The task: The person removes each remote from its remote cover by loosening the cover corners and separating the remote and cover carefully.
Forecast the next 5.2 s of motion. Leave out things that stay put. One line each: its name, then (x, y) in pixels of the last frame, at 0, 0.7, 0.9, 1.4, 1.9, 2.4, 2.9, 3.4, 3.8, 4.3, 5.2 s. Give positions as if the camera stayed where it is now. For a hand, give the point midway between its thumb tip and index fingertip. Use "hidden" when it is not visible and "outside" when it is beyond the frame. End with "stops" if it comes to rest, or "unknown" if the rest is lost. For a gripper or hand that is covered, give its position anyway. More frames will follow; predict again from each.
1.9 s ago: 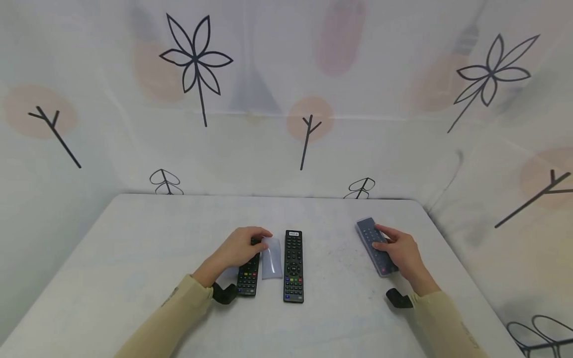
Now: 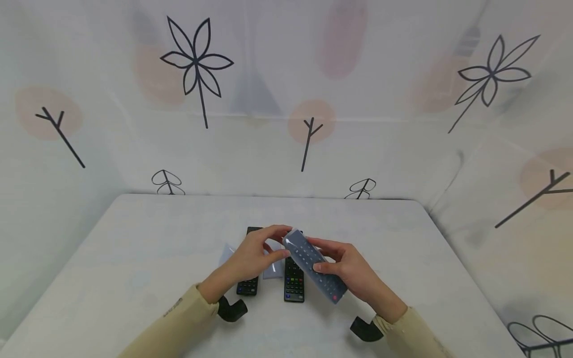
black remote control: (315, 266) (301, 276) (296, 277) (282, 271) (275, 265) stops
translucent blue silicone remote cover: (315, 266) (301, 276) (296, 277) (282, 273) (275, 269) stops
left hand: (299, 242) (292, 247) (290, 247) (282, 243) (278, 243) (280, 250) stops
right hand: (318, 254) (306, 261) (303, 261) (293, 259) (297, 246) (292, 244) (285, 255) (285, 252) (286, 250) (289, 248) (294, 244)

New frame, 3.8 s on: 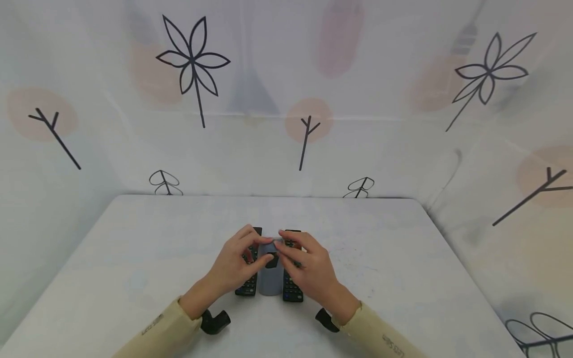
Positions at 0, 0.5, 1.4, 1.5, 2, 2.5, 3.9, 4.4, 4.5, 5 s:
right hand: (285, 249) (288, 247) (292, 244) (292, 243) (295, 240) (290, 243) (286, 253) stops

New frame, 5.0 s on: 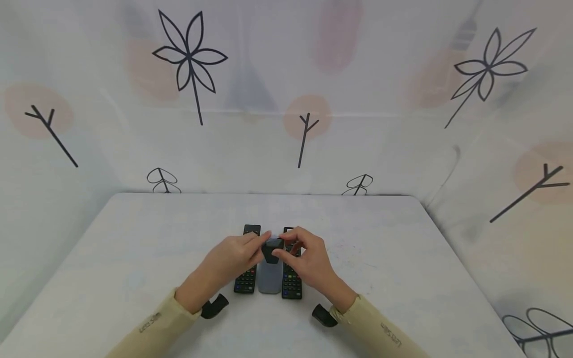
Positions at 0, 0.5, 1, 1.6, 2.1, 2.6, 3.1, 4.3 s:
translucent blue silicone remote cover: (270, 271) (269, 272) (269, 272) (270, 273) (270, 276) (269, 277) (269, 279) (269, 284)
left hand: (273, 244) (269, 245) (269, 241) (271, 243) (268, 249) (266, 255) (262, 266) (264, 272)
right hand: (284, 249) (284, 252) (284, 251) (290, 251) (289, 256) (289, 260) (289, 262) (292, 271)

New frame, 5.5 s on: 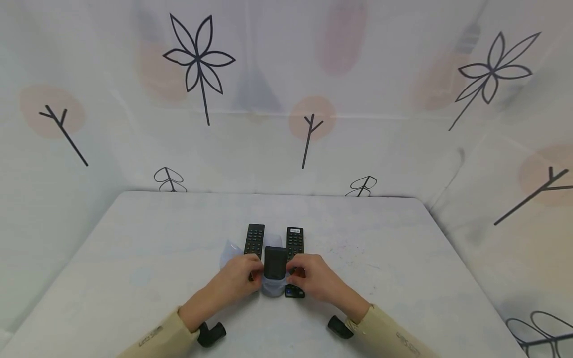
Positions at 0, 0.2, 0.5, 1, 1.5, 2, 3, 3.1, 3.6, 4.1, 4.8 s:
black remote control: (275, 271) (275, 271) (275, 274) (278, 267) (279, 266) (282, 263) (289, 261) (290, 259) (297, 252) (295, 262) (291, 254)
translucent blue silicone remote cover: (274, 285) (274, 287) (274, 288) (276, 286) (278, 286) (279, 284) (277, 281) (277, 279) (278, 266) (270, 263) (264, 249)
left hand: (268, 280) (267, 281) (267, 285) (271, 280) (272, 281) (273, 279) (278, 272) (278, 269) (277, 256) (278, 258) (263, 246)
right hand: (294, 278) (293, 280) (294, 283) (296, 279) (301, 260) (296, 249) (304, 245) (307, 243) (315, 242) (311, 260) (312, 257)

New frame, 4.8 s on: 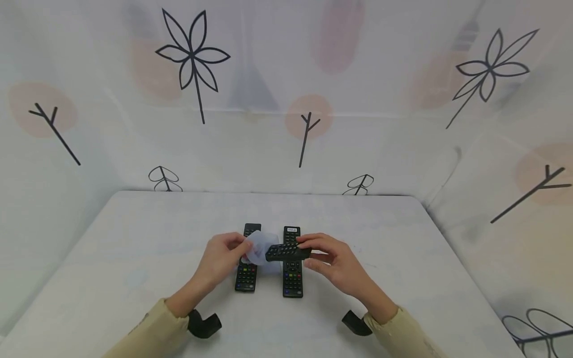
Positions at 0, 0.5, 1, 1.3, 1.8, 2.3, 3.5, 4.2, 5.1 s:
black remote control: (287, 254) (287, 248) (287, 250) (286, 252) (290, 250) (292, 248) (297, 249) (299, 251) (329, 243)
translucent blue silicone remote cover: (260, 249) (258, 239) (259, 243) (258, 245) (259, 246) (262, 243) (261, 245) (262, 246) (242, 238)
left hand: (259, 246) (259, 240) (261, 246) (262, 245) (263, 244) (260, 240) (256, 242) (254, 242) (239, 231)
right hand: (309, 256) (312, 246) (310, 250) (307, 252) (311, 248) (319, 247) (326, 247) (328, 248) (359, 241)

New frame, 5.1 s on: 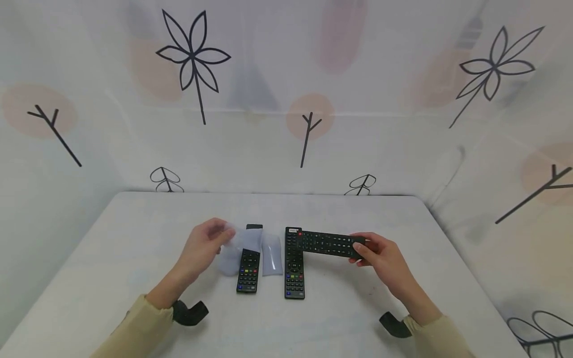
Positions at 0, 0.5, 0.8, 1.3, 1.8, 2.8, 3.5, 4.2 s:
black remote control: (330, 244) (343, 244) (349, 244) (353, 246) (355, 245) (360, 265) (355, 264) (344, 262)
translucent blue silicone remote cover: (244, 239) (256, 233) (270, 238) (287, 241) (302, 243) (315, 255) stops
left hand: (240, 232) (255, 232) (266, 232) (286, 233) (302, 233) (324, 239) (327, 238) (323, 235)
right hand: (361, 243) (375, 237) (381, 235) (386, 232) (387, 230) (383, 236) (374, 235) (355, 232)

